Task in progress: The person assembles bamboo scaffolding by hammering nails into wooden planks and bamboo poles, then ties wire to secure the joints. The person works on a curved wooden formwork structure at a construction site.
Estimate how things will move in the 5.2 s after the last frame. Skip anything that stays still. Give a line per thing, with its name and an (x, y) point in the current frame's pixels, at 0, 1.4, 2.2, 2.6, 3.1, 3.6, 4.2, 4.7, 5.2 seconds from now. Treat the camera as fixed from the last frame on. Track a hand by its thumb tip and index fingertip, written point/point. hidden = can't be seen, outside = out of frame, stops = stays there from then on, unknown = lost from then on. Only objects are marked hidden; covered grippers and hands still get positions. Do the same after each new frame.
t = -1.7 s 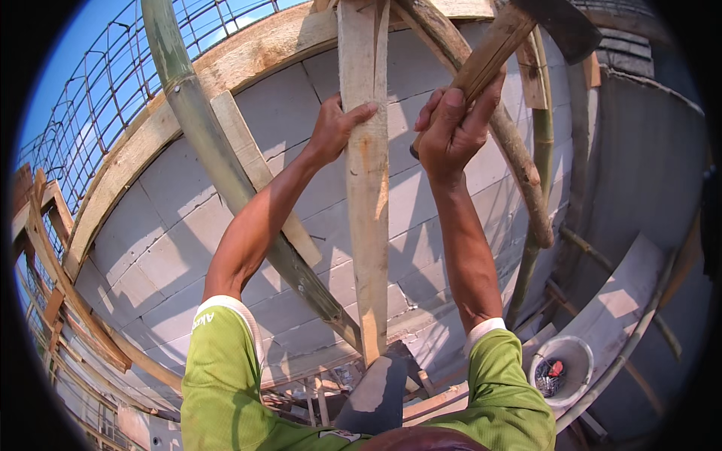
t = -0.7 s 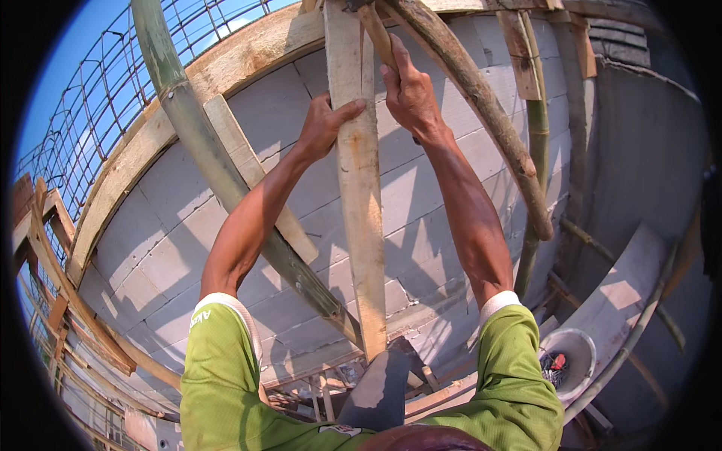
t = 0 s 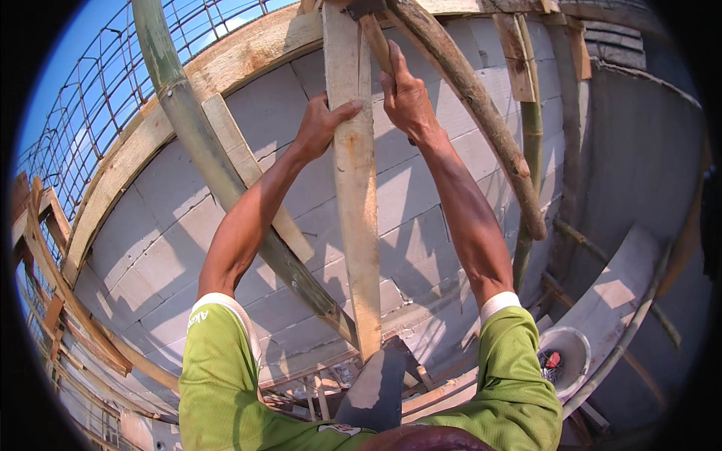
hatchet with wooden handle: (378, 43) (406, 86) (409, 335) (427, 366) (412, 374) (136, 340) (149, 356) (212, 346) (295, 440)
left hand: (360, 109)/(360, 105) (344, 111)/(345, 108) unknown
right hand: (383, 77)/(394, 39) (393, 120)/(406, 99) (374, 345)/(382, 341) (404, 378)/(414, 374) (394, 395)/(403, 381) (390, 400)/(392, 390) (430, 408)/(433, 402) (433, 396)/(438, 390) (306, 313)/(340, 269)

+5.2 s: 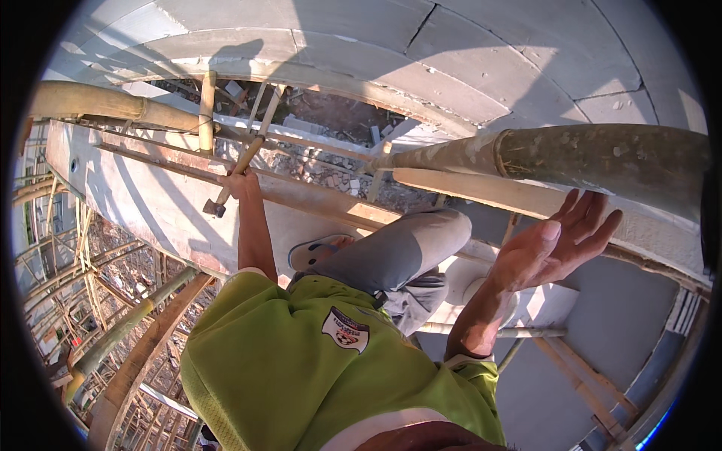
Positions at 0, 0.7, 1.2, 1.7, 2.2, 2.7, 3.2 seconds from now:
hatchet with wooden handle: (235, 176) (328, 117) (306, 117) (340, 139) (355, 140) (264, 140) (291, 112)
left hand: (216, 179)/(229, 168) (305, 122)/(319, 115) (304, 110)/(308, 113) (348, 124)/(352, 128) (368, 127)/(370, 135) (301, 138)/(297, 132) (331, 126)/(335, 114)
right hand: (555, 218)/(619, 212) (541, 149)/(600, 172) (549, 142)/(605, 158) (540, 142)/(593, 167) (532, 138)/(589, 165) (494, 279)/(515, 267) (477, 299)/(487, 290)

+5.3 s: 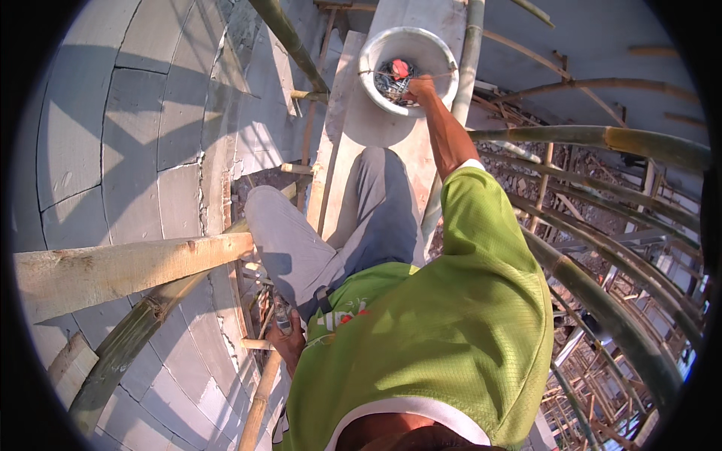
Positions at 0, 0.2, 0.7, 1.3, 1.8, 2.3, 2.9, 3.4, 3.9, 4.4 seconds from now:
hatchet with wooden handle: (283, 320) (284, 320) (275, 297) (329, 269) (320, 292) (378, 366) (335, 355) (304, 308) (295, 276) (270, 270)
steel nail: hidden hidden (405, 101) (348, 260) (343, 282) (290, 327) (245, 247) (246, 230) (246, 236) (246, 236)
left hand: (293, 313)/(292, 318) (294, 311)/(293, 319) (293, 298)/(291, 307) (341, 280)/(333, 251) (347, 297)/(356, 303) (292, 333)/(300, 319) (244, 255)/(240, 253) (244, 231)/(241, 229) (245, 238)/(240, 234) (243, 238)/(239, 234)
right hand: (407, 82)/(405, 84) (403, 85)/(403, 89) (407, 87)/(404, 91) (352, 257)/(356, 255) (350, 332)/(341, 311) (344, 400)/(350, 396) (316, 392)/(323, 385) (281, 341)/(286, 338) (265, 312)/(284, 301) (252, 305)/(277, 292)

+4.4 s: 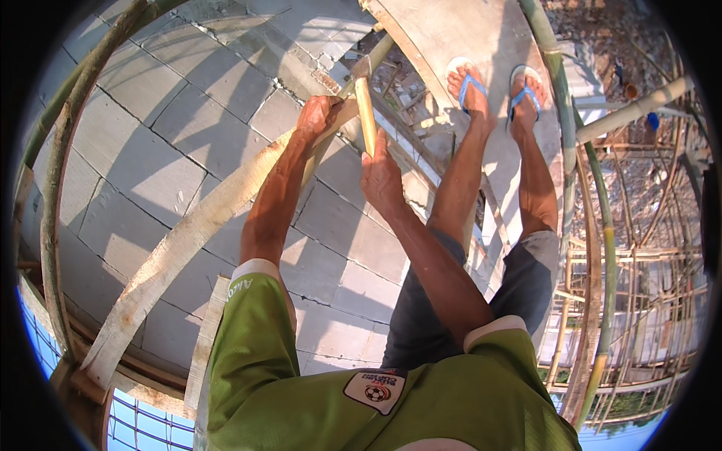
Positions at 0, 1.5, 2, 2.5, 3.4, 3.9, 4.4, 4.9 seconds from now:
hatchet with wooden handle: (365, 113) (407, 108) (353, 130) (346, 131) (357, 117) (402, 87) (487, 93) (361, 138)
left hand: (341, 105)/(339, 105) (323, 142)/(311, 123) (324, 140)/(311, 115) (323, 140)/(311, 120) (322, 137)/(312, 121) (326, 139)/(313, 122) (325, 135)/(313, 119) (325, 141)/(313, 125)
right hand: (367, 156)/(388, 130) (379, 150)/(409, 124) (361, 153)/(382, 123) (353, 172)/(371, 145) (362, 157)/(384, 131) (385, 135)/(415, 109) (420, 126)/(456, 112) (354, 173)/(370, 153)

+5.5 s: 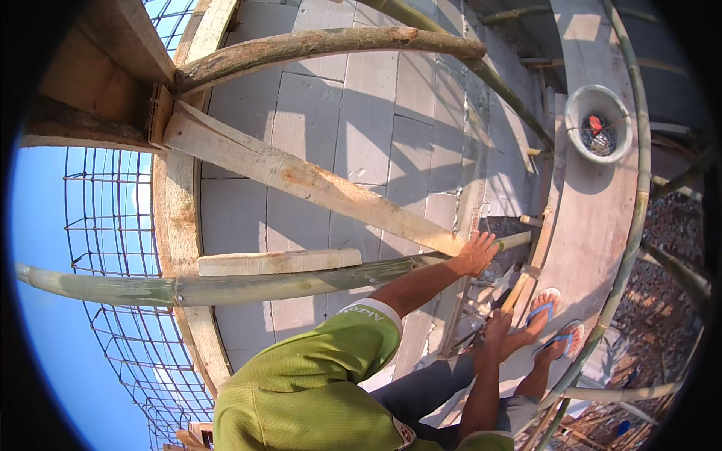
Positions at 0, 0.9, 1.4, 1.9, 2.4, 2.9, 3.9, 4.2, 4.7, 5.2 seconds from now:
hatchet with wooden handle: (513, 295) (563, 345) (316, 184) (234, 166) (353, 199) (557, 346) (562, 327) (564, 322) (549, 334) (558, 341)
steel nail: hidden hidden hidden hidden hidden hidden hidden hidden (612, 154) (580, 236)
left hand: (481, 266)/(497, 241) (474, 368)/(480, 348) (343, 197)/(305, 190) (354, 203)/(351, 199) (344, 181)/(351, 187) (528, 265)/(529, 233) (611, 141)/(608, 141) (613, 143)/(610, 142) (608, 140)/(609, 138) (579, 239)/(579, 239)
right hand: (497, 309)/(503, 308) (545, 362)/(543, 366) (300, 257)/(319, 230) (232, 219)/(250, 206) (348, 262)/(365, 251) (529, 360)/(534, 361) (542, 331)/(540, 337) (546, 327)/(545, 333) (532, 341)/(529, 346) (540, 344)/(535, 349)

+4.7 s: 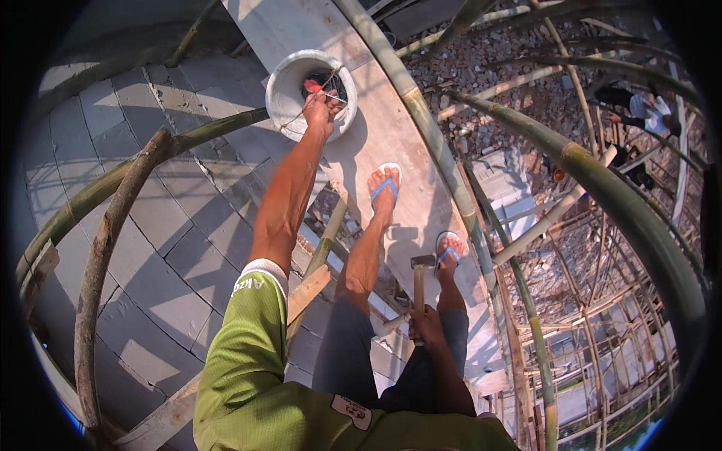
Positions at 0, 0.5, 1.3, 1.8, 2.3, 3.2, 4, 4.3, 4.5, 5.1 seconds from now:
hatchet with wooden handle: (419, 291) (430, 290) (431, 351) (273, 450) (228, 448) outside outside outside outside outside
steel nail: (335, 100) (360, 220) (309, 440) outside outside outside outside hidden hidden hidden
left hand: (322, 91)/(322, 88) (362, 218)/(364, 214) (312, 435)/(306, 424) (151, 447)/(145, 444) (131, 446)/(126, 442) (134, 447)/(129, 445) outside unknown
right hand: (410, 311)/(413, 313) (418, 308)/(420, 310) (425, 367)/(426, 365) outside/(298, 447) outside outside outside outside outside outside

